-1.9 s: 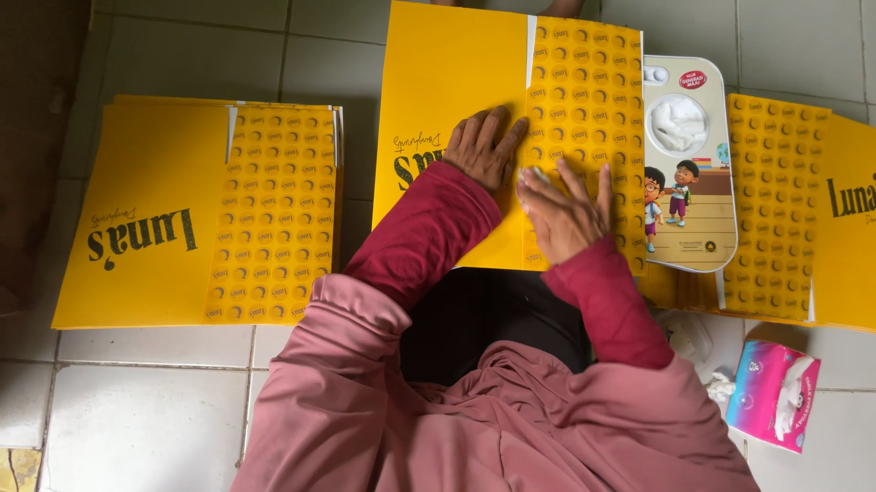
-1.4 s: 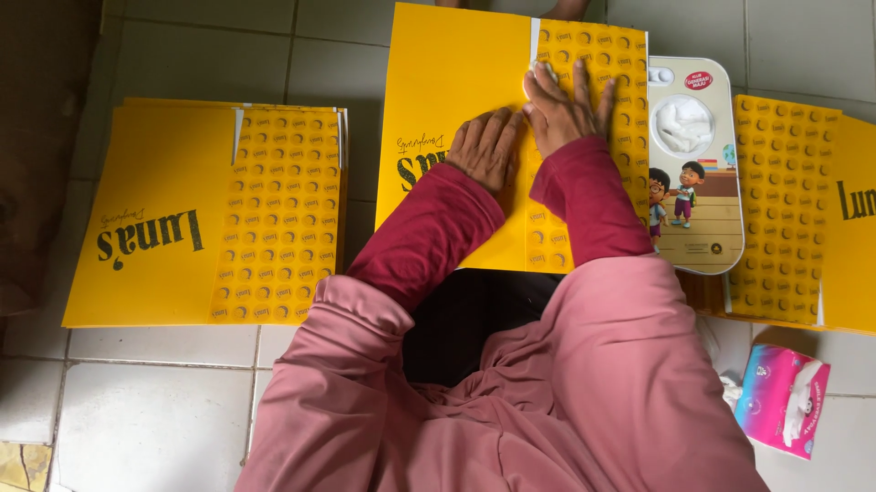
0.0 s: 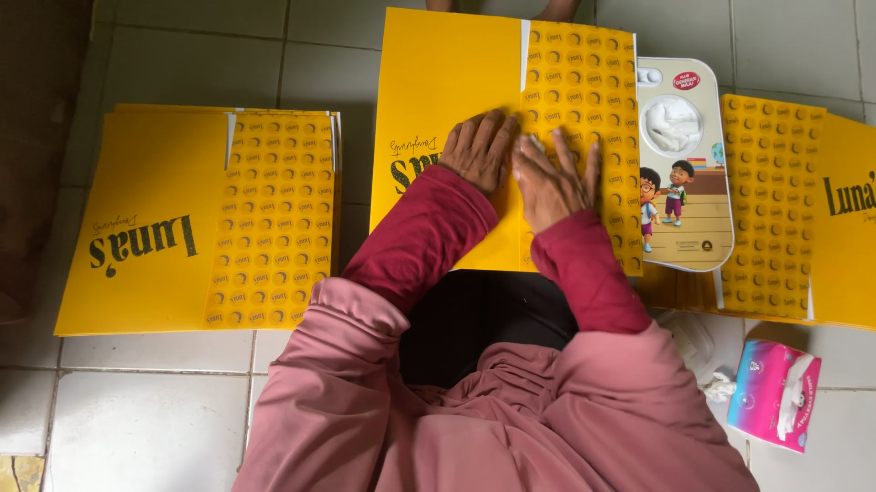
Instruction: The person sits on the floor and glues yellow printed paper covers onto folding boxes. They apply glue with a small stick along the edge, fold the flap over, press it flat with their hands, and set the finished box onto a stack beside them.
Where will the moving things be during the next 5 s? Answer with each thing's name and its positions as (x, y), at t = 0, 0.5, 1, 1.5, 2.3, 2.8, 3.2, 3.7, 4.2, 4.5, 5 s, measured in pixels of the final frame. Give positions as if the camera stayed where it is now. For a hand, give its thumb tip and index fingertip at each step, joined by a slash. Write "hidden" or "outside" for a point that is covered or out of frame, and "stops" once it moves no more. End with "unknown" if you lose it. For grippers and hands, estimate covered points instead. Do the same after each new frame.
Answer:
yellow Luna's folding box: (505, 142) (507, 145) (507, 147) (509, 148) (510, 149) (516, 150) (506, 154) (468, 169) (208, 215) (246, 237) (241, 222)
small white tissue wad: (531, 142) (531, 84) (533, 250) (529, 213) (592, 117) (677, 140) (665, 135) stops
left hand: (500, 138)/(516, 115) (505, 152)/(511, 112) (498, 150)/(518, 126) (498, 154)/(518, 127) (460, 225)/(459, 183) (383, 254)/(359, 219) (380, 255)/(360, 230) (348, 287)/(335, 254) (85, 340)/(18, 365) (204, 306)/(127, 354) (269, 271)/(204, 310)
right hand: (521, 171)/(515, 153) (526, 114)/(525, 81) (527, 283)/(524, 256) (525, 240)/(521, 217) (598, 122)/(598, 110) (683, 135)/(686, 128) (702, 147)/(711, 131) (599, 290)/(611, 258) (350, 325)/(351, 287) (348, 327)/(344, 303) (332, 296)/(353, 258)

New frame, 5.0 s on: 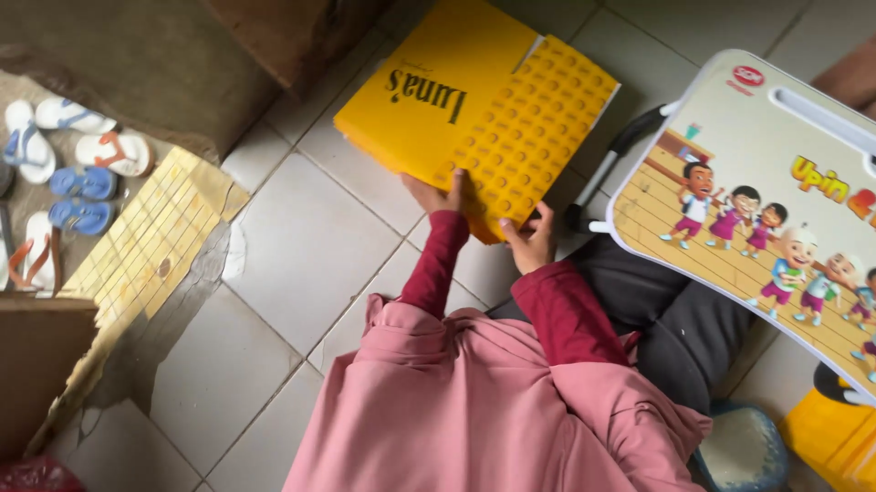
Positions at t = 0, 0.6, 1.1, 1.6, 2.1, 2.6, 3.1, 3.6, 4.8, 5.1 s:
yellow Luna's folding box: (479, 116) (469, 115) (467, 116) (466, 101) (461, 69) (482, 38) (481, 133) (493, 111) (503, 100) (500, 107)
left hand: (463, 169)/(402, 166) (459, 186)/(420, 182) (455, 185)/(422, 181) (461, 172)/(425, 168) (425, 148)/(395, 126) outside (416, 81)/(396, 63) (414, 77)/(397, 59) (433, 72)/(409, 57) (430, 78)/(407, 60)
right hand: (503, 221)/(537, 204) (506, 220)/(539, 200) (506, 223)/(539, 203) (504, 227)/(536, 206) (527, 218)/(556, 176) (617, 138)/(654, 95) (512, 181)/(545, 197) (518, 170)/(557, 167) (523, 185)/(572, 154) (518, 183)/(569, 154)

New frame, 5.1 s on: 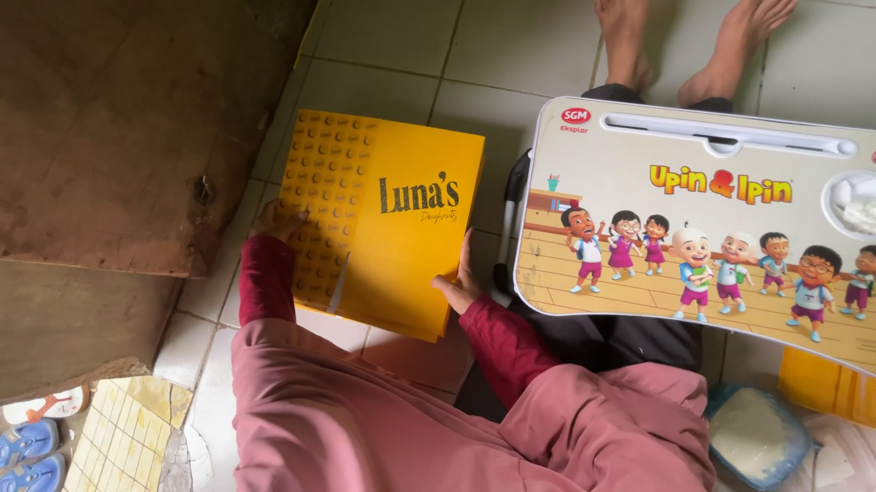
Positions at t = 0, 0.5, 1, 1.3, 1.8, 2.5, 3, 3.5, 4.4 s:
yellow Luna's folding box: (376, 221) (356, 218) stops
yellow Luna's folding box: hidden outside outside outside outside outside (703, 245) (667, 222) (762, 263)
left hand: (309, 209)/(283, 199) (348, 204)/(326, 173) (792, 424)/(806, 432) (812, 442)/(802, 397) (834, 435)/(820, 413) (769, 292)/outside (570, 321)/(578, 312) (598, 366)/(612, 348) (609, 334)/(625, 350)
right hand: (428, 278)/(463, 228) (477, 322)/(479, 287) (766, 464)/(782, 446) (858, 460)/outside outside outside (669, 348)/(707, 294) (633, 346)/(644, 313) (692, 373)/(702, 356)

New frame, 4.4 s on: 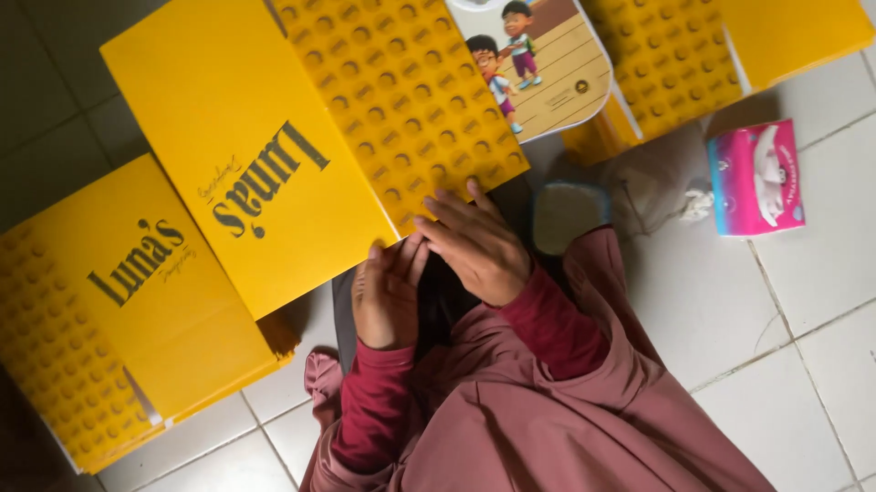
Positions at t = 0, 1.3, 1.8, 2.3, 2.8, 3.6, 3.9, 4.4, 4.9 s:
yellow Luna's folding box: (315, 130) (369, 97) (376, 104) (379, 102) (389, 97) (372, 112) (376, 108) (364, 112) (361, 123)
small glue stick with blue tip: (631, 205) (633, 219) (642, 203) (665, 202) (684, 201) (557, 210) (558, 205) (562, 204) (553, 226)
left hand: (371, 251)/(387, 254) (362, 243)/(376, 247) (366, 243)/(373, 239) (364, 243)/(376, 239) (366, 237)/(382, 243) (362, 245)/(368, 237) (355, 253)/(365, 256) (352, 250)/(362, 258) (354, 248)/(362, 245)
right hand: (429, 236)/(415, 220) (632, 230)/(640, 230) (656, 206)/(659, 207) (707, 204)/(692, 205) (704, 220)/(698, 213) (554, 211)/(551, 206) (564, 206)/(560, 205) (580, 204)/(578, 202) (566, 221)/(564, 218)

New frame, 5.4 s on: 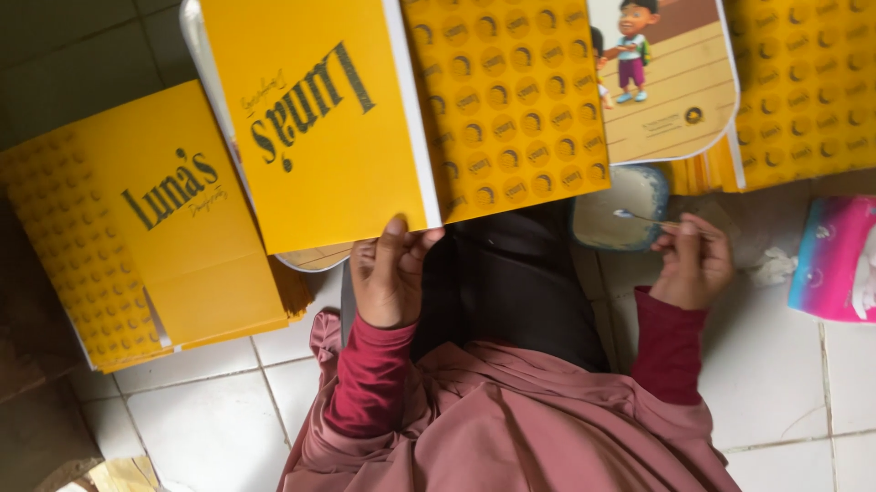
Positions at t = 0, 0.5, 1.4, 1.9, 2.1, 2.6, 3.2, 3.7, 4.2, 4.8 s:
yellow Luna's folding box: (408, 89) (378, 112) (374, 110) (372, 109) (367, 111) (366, 111) (366, 106) (362, 99) (362, 89) (359, 82)
small glue stick with blue tip: (647, 220) (582, 246) (469, 200) (465, 253) (460, 256) (456, 203) (445, 180) (440, 156) (419, 82) (414, 50)
left hand: (393, 228)/(401, 205) (389, 247)/(396, 226) (401, 252)/(410, 243) (399, 249)/(407, 237) (396, 250)/(405, 240) (399, 252)/(408, 244) (400, 251)/(409, 243) (403, 251)/(411, 247) stops
right hand: (687, 229)/(692, 220) (640, 242)/(652, 226) (496, 200)/(504, 193) (484, 254)/(484, 247) (478, 259)/(479, 250) (479, 201)/(481, 190) (473, 178)/(467, 173) (470, 153)/(465, 145) (451, 76)/(444, 64) (438, 36)/(433, 23)

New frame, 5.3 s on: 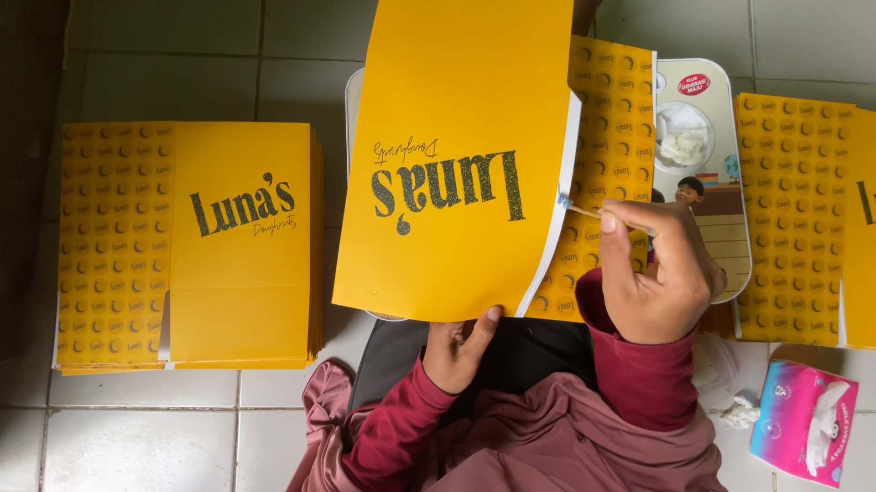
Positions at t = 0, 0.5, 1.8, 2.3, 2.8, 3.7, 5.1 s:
small glue stick with blue tip: (591, 213) (611, 122) (604, 147) (610, 91) (602, 128) (597, 148) (589, 241)
left hand: (495, 313)/(498, 316) (496, 316)/(498, 321) (497, 315)/(501, 321) (498, 317)/(500, 321) (497, 315)/(500, 319) (491, 319)/(495, 293) (491, 320)/(496, 294)
right hand: (611, 216)/(617, 207) (635, 112)/(640, 104) (618, 142)/(620, 133) (622, 79)/(624, 77) (615, 122)/(617, 116) (611, 134)/(599, 126) (599, 230)/(591, 229)

